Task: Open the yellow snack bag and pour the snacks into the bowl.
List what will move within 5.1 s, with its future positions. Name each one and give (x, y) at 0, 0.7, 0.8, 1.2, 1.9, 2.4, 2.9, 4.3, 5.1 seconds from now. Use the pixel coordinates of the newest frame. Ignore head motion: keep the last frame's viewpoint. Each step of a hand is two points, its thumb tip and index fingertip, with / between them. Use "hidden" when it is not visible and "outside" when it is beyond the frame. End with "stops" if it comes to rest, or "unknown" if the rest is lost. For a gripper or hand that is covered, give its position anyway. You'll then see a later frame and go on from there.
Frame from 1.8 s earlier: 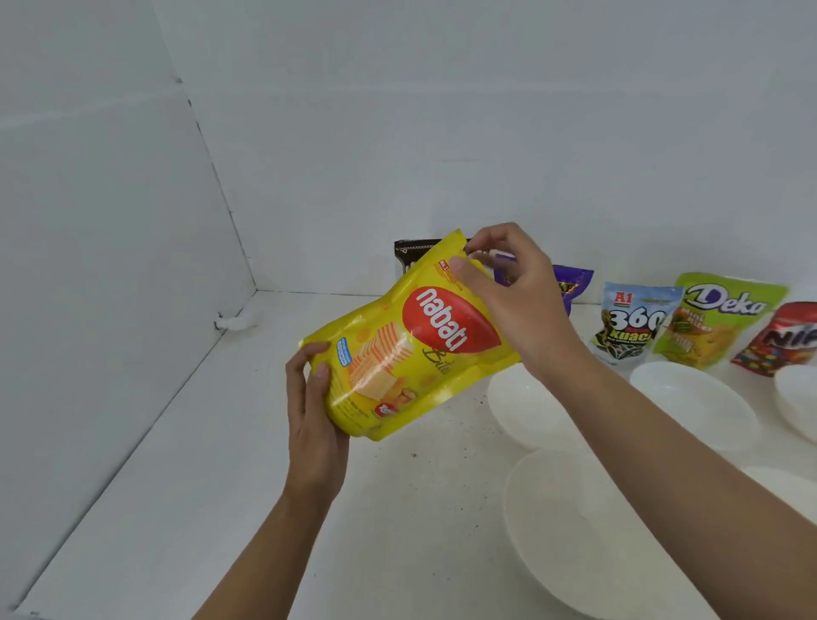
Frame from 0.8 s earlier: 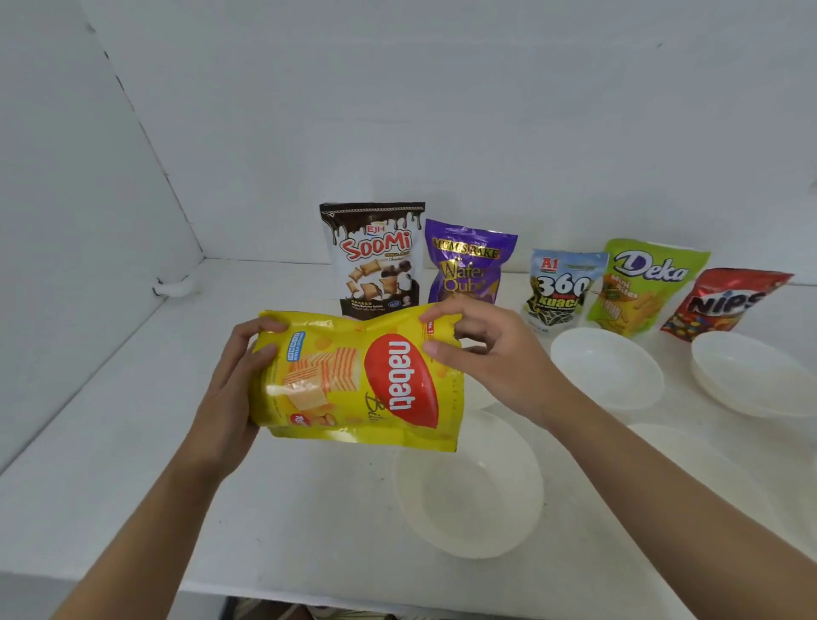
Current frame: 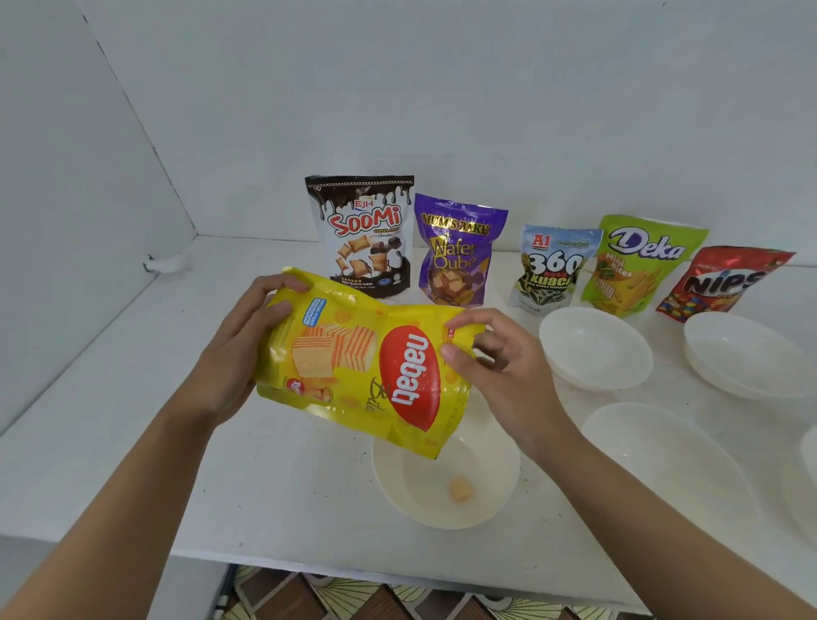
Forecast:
yellow Nabati snack bag: (365, 360) (377, 369) (380, 369) (375, 368) (374, 367) (372, 359) (376, 343) (381, 350) (389, 357)
left hand: (290, 300)/(307, 289) (318, 306)/(334, 289) (312, 303)/(333, 286) (310, 298)/(330, 282) (321, 286)/(345, 275) (320, 275)/(345, 265) (324, 254)/(352, 244) (364, 259)/(390, 247) (395, 297)/(412, 249)
right hand: (444, 343)/(450, 331) (462, 365)/(469, 363) (469, 361)/(475, 359) (464, 362)/(469, 367) (459, 372)/(463, 375) (458, 366)/(462, 371) (469, 348)/(475, 347) (467, 385)/(485, 385) (474, 390)/(490, 388)

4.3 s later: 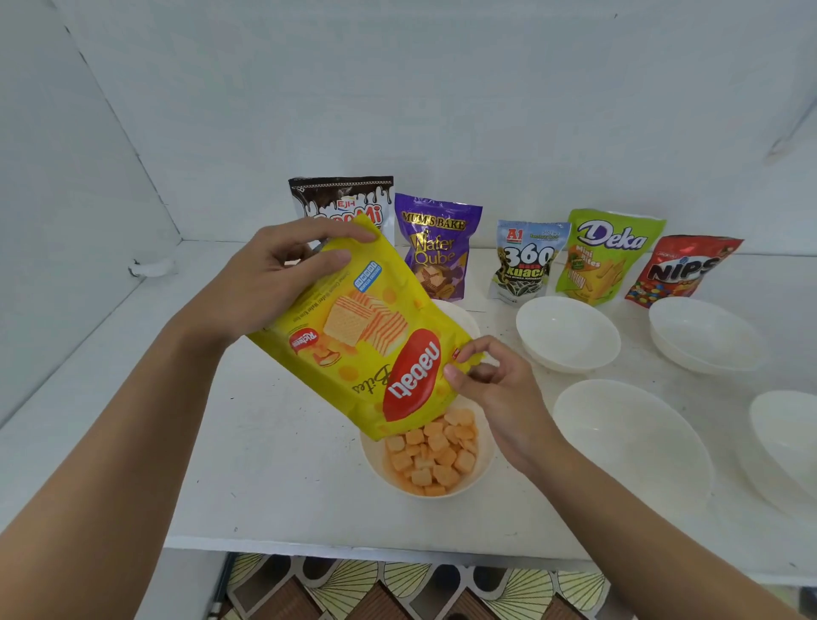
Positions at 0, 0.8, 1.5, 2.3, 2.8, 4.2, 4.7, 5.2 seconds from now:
yellow Nabati snack bag: (364, 332) (372, 338) (362, 332) (374, 329) (378, 340) (424, 326) (397, 312) (394, 326)
left hand: (345, 247)/(369, 236) (375, 280)/(390, 237) (363, 263)/(377, 219) (369, 271)/(382, 215) (389, 287)/(418, 228) (392, 298)/(382, 220) (338, 251)/(335, 253) (315, 302)/(310, 309)
right hand: (446, 364)/(462, 363) (453, 370)/(467, 367) (447, 373)/(464, 365) (458, 363)/(477, 359) (460, 353)/(493, 340) (465, 339)/(477, 306) (466, 328)/(476, 308) (447, 343)/(482, 315)

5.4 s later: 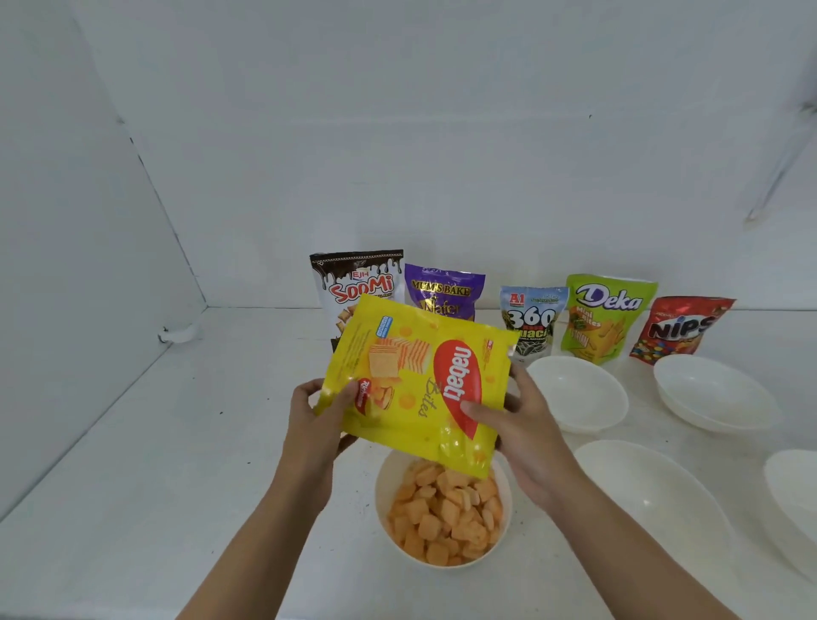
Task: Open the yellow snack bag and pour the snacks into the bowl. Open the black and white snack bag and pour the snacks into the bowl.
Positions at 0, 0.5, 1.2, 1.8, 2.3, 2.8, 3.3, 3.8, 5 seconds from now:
yellow Nabati snack bag: (419, 382) (562, 310) outside outside hidden outside outside outside hidden
left hand: (352, 382)/(332, 376) (528, 283)/(533, 240) (740, 318)/(737, 309) outside outside outside outside outside (494, 464)/(491, 486)
right hand: (458, 401)/(483, 360) (555, 293)/(574, 260) (802, 332)/(792, 317) outside outside outside outside outside (630, 442)/(670, 476)

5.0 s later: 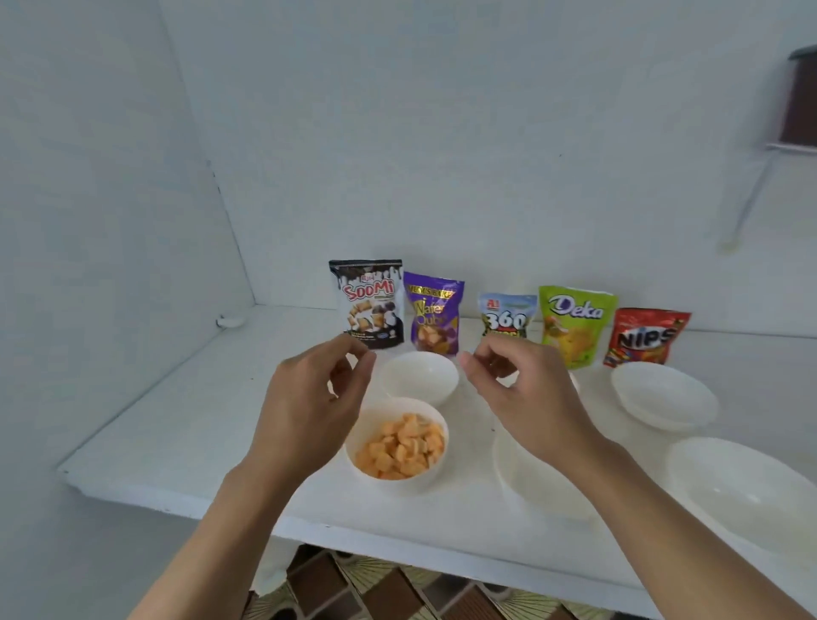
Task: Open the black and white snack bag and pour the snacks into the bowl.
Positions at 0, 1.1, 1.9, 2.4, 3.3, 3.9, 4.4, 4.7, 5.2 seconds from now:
black and white SooMi snack bag: (370, 304) (381, 323) (320, 380) (314, 386) (316, 385) (314, 386) (337, 379) stops
left hand: (370, 357)/(368, 370) (354, 268)/(355, 258) (266, 311)/(282, 297) (260, 314)/(270, 305) (259, 318)/(267, 313) (268, 310)/(269, 308) (284, 302)/(293, 313) (298, 302)/(303, 317) (297, 309)/(304, 319)
right hand: (460, 356)/(481, 377) (377, 263)/(375, 257) (315, 293)/(308, 293) (299, 309)/(298, 308) (300, 309)/(297, 305) (294, 309)/(291, 307) (294, 302)/(298, 301) (301, 299)/(297, 310) (294, 302)/(293, 315)

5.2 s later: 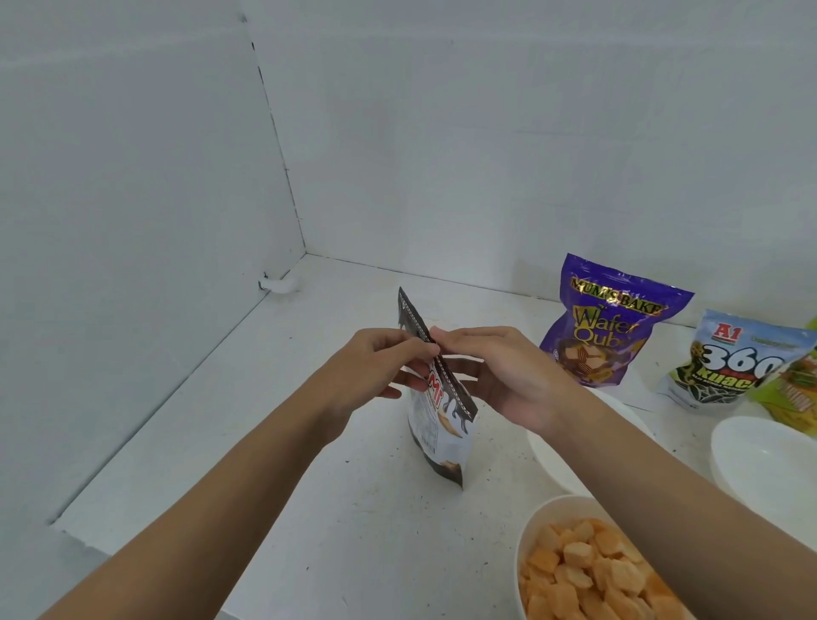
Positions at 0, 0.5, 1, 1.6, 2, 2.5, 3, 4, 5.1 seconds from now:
black and white SooMi snack bag: (438, 400) (439, 407) (444, 414) (439, 389) (445, 393) (435, 382) (434, 385) (427, 385) (493, 333)
left hand: (433, 342)/(440, 357) (437, 347)/(439, 371) (446, 351)/(432, 370) (409, 328)/(409, 324) (418, 347)/(430, 338) (382, 307)/(389, 309) (384, 322)/(376, 325) (408, 435)/(409, 409) (415, 361)/(410, 319)
right hand: (432, 333)/(420, 348) (439, 348)/(431, 342) (446, 355)/(440, 339) (455, 329)/(439, 331) (466, 375)/(457, 371) (473, 333)/(468, 336) (467, 352)/(456, 332) (422, 360)/(393, 350) (578, 225)/(586, 209)

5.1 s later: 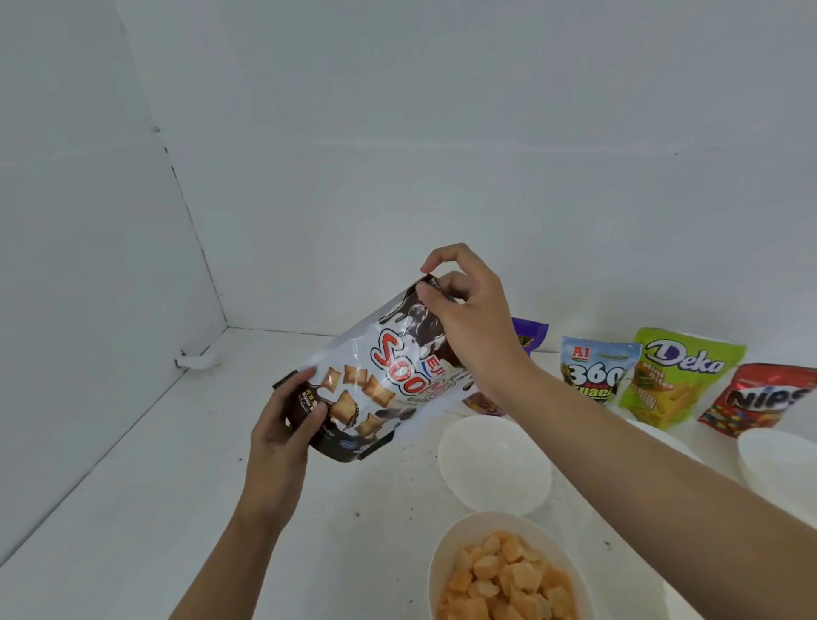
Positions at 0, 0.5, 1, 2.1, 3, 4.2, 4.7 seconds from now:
black and white SooMi snack bag: (380, 373) (410, 383) (417, 404) (428, 407) (433, 401) (442, 390) (437, 392)
left hand: (321, 409)/(315, 373) (338, 389)/(337, 357) (363, 386)/(365, 357) (379, 360)/(386, 341) (393, 349)/(404, 329) (405, 332)/(418, 315) (409, 327)/(421, 310)
right hand: (426, 282)/(427, 270) (460, 346)/(449, 331) (481, 387)/(479, 373) (494, 403)/(496, 386) (496, 409)/(501, 395) (506, 402)/(513, 388) (497, 402)/(504, 391)

